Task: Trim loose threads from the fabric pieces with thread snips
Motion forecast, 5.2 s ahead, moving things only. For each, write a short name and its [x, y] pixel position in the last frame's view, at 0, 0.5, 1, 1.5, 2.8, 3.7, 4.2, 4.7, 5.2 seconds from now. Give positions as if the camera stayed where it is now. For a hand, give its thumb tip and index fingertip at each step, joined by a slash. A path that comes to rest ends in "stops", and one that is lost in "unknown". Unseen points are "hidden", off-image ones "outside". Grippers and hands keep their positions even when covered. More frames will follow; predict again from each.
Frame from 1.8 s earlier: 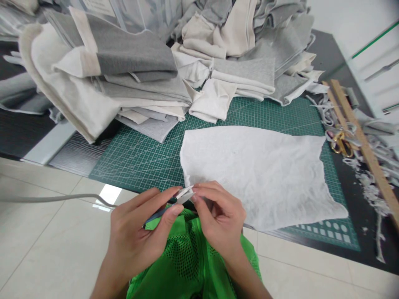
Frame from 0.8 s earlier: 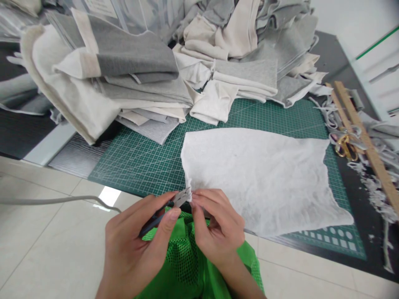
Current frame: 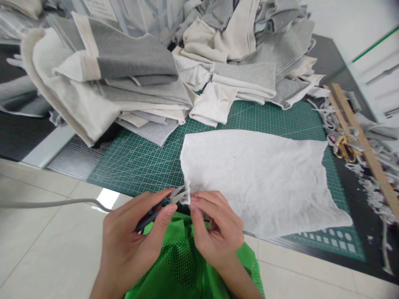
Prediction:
black-handled thread snips: [164, 205] [165, 202] [168, 194] [168, 195] [169, 192] [160, 191] [164, 188] [162, 188] [161, 192]
flat white fabric piece: [260, 179] [260, 178] [259, 177] [260, 176] [265, 179] [251, 182] [241, 183] [241, 183] [254, 180]
left hand: [171, 206]/[175, 193] [173, 200]/[178, 192] [178, 194]/[183, 187] [176, 198]/[183, 185] [176, 195]/[182, 183] [169, 194]/[174, 187] [175, 189]/[177, 180] [174, 189]/[178, 178] [172, 194]/[176, 184]

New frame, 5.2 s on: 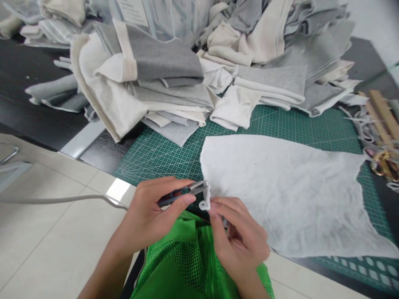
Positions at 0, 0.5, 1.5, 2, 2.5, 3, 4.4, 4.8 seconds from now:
flat white fabric piece: [288, 193] [294, 193] [295, 193] [294, 191] [296, 193] stops
left hand: [193, 196]/[198, 186] [192, 198]/[199, 186] [193, 196]/[201, 180] [183, 190]/[190, 180] [196, 195]/[202, 183] [184, 191]/[191, 182] [189, 192]/[196, 184] [195, 195]/[201, 188]

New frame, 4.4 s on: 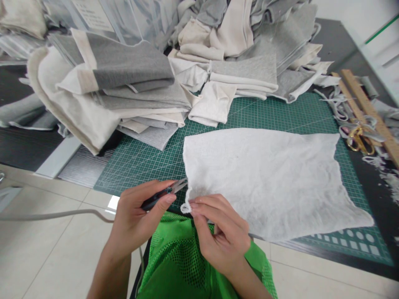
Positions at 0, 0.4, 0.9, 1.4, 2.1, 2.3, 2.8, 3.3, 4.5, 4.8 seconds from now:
black-handled thread snips: [166, 193] [170, 195] [167, 194] [168, 196] [167, 196] [168, 194] [169, 200] [168, 202] [164, 213] [167, 215]
left hand: [171, 195]/[177, 186] [178, 197]/[182, 190] [169, 198]/[180, 181] [172, 200]/[179, 189] [173, 198]/[180, 186] [173, 199]/[179, 188] [174, 203]/[179, 192] [171, 204]/[177, 194] [169, 218]/[175, 201] [170, 218]/[177, 205]

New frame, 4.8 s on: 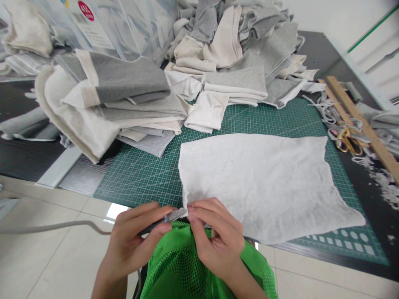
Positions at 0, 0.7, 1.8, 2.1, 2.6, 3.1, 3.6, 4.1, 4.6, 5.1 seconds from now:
black-handled thread snips: [164, 220] [164, 221] [160, 215] [154, 208] outside [334, 195] [280, 178] [165, 220] [167, 216] [171, 218]
flat white fabric piece: [260, 184] [259, 185] [259, 186] [259, 186] [269, 188] [277, 189] [283, 190] [270, 191] [257, 186] [256, 185]
left hand: [167, 223]/[174, 210] [168, 225]/[174, 211] [162, 216]/[169, 208] [156, 209]/[162, 199] unknown

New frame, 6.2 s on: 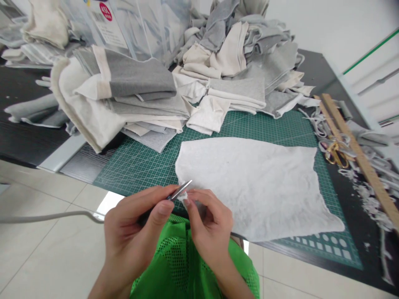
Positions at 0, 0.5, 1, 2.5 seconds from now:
black-handled thread snips: [170, 199] [193, 204] [229, 212] [169, 209]
flat white fabric piece: [254, 186] [261, 197] [271, 194] [249, 184]

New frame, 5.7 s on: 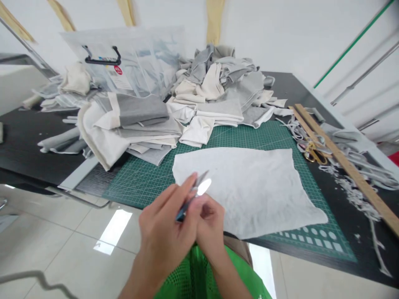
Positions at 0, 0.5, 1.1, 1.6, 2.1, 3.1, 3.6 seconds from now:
black-handled thread snips: [193, 194] [160, 207] [164, 210] [164, 213] [163, 212] hidden hidden
flat white fabric piece: hidden [228, 180] [228, 180] [227, 180] [226, 179] [231, 183] [242, 190]
left hand: [201, 199]/[198, 178] [165, 208]/[171, 196] [168, 212]/[173, 199] [168, 215]/[172, 201] [167, 213]/[172, 203] unknown

